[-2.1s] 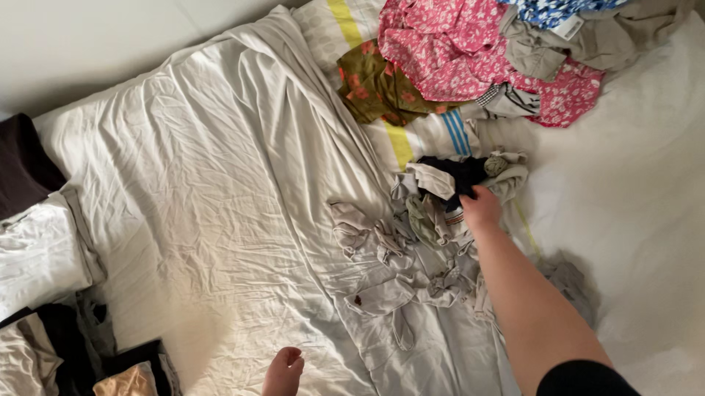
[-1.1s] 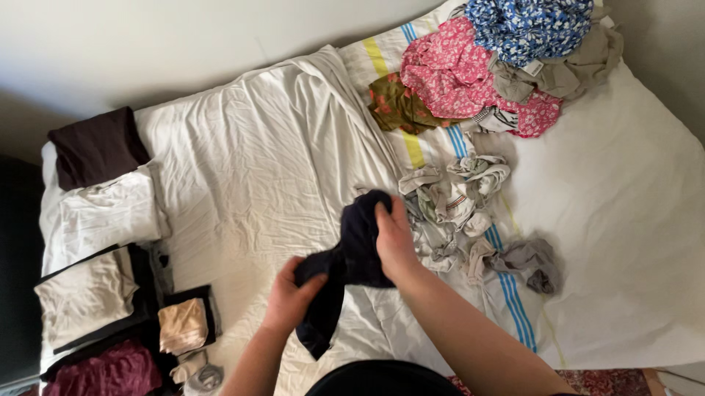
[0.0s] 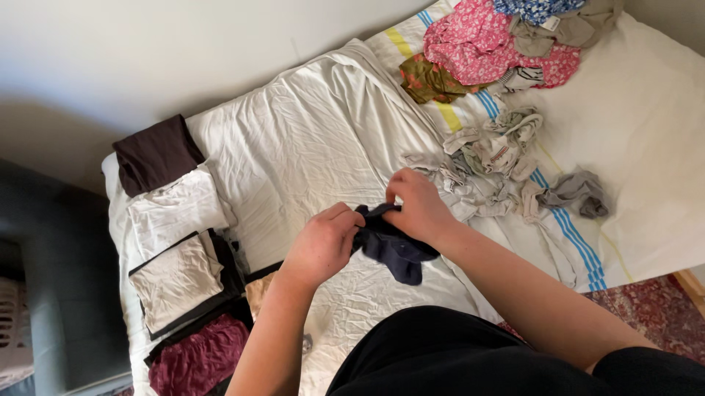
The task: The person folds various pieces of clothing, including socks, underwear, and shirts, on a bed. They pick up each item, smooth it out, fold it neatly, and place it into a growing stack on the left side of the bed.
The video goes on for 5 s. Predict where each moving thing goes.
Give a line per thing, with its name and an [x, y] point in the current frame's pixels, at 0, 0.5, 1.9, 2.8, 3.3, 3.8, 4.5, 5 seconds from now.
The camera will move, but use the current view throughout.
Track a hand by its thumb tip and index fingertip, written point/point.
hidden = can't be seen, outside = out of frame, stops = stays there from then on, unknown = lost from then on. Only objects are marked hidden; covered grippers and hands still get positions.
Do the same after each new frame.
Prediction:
navy blue shorts: [391, 244] [376, 229] [389, 221] [419, 174] [410, 243] [404, 205] [388, 182] [403, 213]
left hand: [357, 230]/[359, 226] [332, 223]/[327, 214] [254, 219]/[263, 217] [338, 263]/[319, 253] [275, 255]/[268, 248] [246, 243]/[261, 225] [239, 219]/[225, 227] [194, 214]/[182, 223]
right hand: [388, 213]/[392, 200] [384, 205]/[381, 195] [448, 146]/[430, 162] [458, 93]/[455, 76] [491, 224]/[481, 225] [528, 152]/[518, 137] [541, 99]/[544, 87] [581, 170]/[596, 158]

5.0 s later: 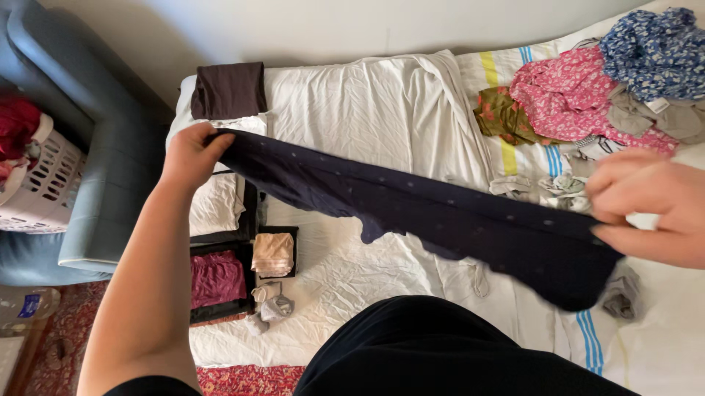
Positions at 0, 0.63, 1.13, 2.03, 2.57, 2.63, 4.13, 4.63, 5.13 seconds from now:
navy blue shorts: [408, 206] [412, 187] [417, 206] [430, 202] [453, 198] [447, 195] [93, 257] [170, 274] [196, 252]
left hand: [230, 139]/[219, 143] [218, 140]/[216, 134] [368, 171]/[370, 172] [399, 229]/[386, 190] [380, 190]/[370, 179] [373, 181]/[361, 170] [58, 270]/[51, 255] [136, 325]/[143, 311] [176, 252]/[174, 255]
right hand: [603, 232]/[624, 225] [624, 177]/[629, 160] [465, 144]/[477, 143] [474, 167]/[466, 147] [522, 157]/[523, 141] [519, 158]/[521, 142] [216, 232]/[211, 219] [255, 304]/[252, 291] [261, 237]/[261, 246]

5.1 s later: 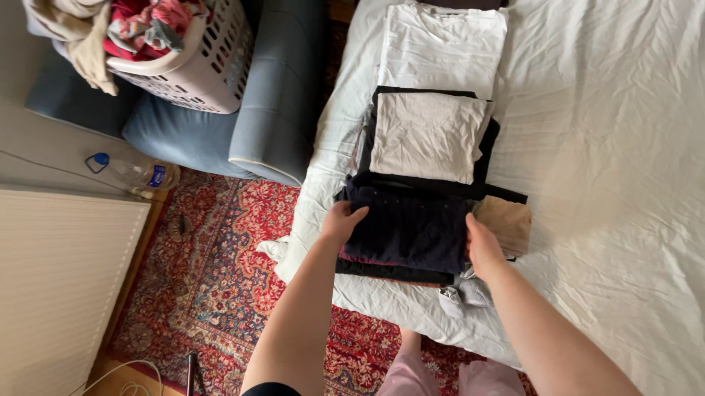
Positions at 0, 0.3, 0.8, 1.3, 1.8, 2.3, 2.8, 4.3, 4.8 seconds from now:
navy blue shorts: [405, 228] [402, 219] [399, 221] [387, 247] stops
left hand: [365, 209]/[353, 205] [351, 217]/[347, 221] [371, 224]/[357, 199] [383, 235]/[364, 199] [601, 275]/[592, 254] [595, 296]/[582, 286] [622, 287]/[609, 282] outside outside
right hand: [469, 219]/[459, 225] [454, 230]/[453, 243] [427, 242]/[436, 216] [455, 266]/[460, 239] [669, 321]/[657, 322] outside outside outside outside

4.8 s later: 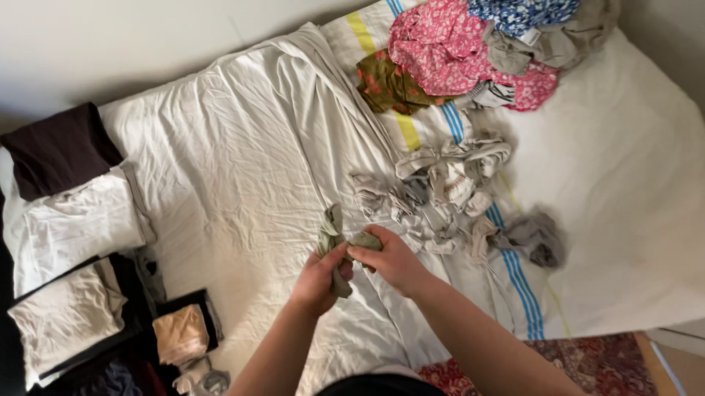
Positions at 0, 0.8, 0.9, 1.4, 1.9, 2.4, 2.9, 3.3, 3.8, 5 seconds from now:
light green sock: [333, 244] [275, 311] [267, 305] [220, 281] [230, 301] [301, 281] [269, 291] [261, 275] [278, 303] [245, 318]
light green sock: [365, 242] [302, 312] [298, 317] [248, 296] [284, 316] [279, 348] [293, 323] [290, 295] [287, 315] [247, 324]
left hand: [342, 245]/[345, 247] [288, 327]/[293, 313] [282, 322]/[285, 306] [237, 308]/[238, 297] [247, 314]/[262, 309] [291, 315]/[307, 294] [249, 315]/[268, 292] [222, 315]/[239, 292] [237, 297]/[247, 283] [239, 336]/[234, 307]
right hand: [354, 250]/[355, 245] [317, 318]/[311, 296] [314, 323]/[305, 300] [278, 351]/[275, 320] [303, 286]/[289, 285] [318, 354]/[271, 352] [310, 347]/[291, 332] [338, 262]/[331, 263] [273, 309]/[270, 301] [265, 324]/[261, 323]

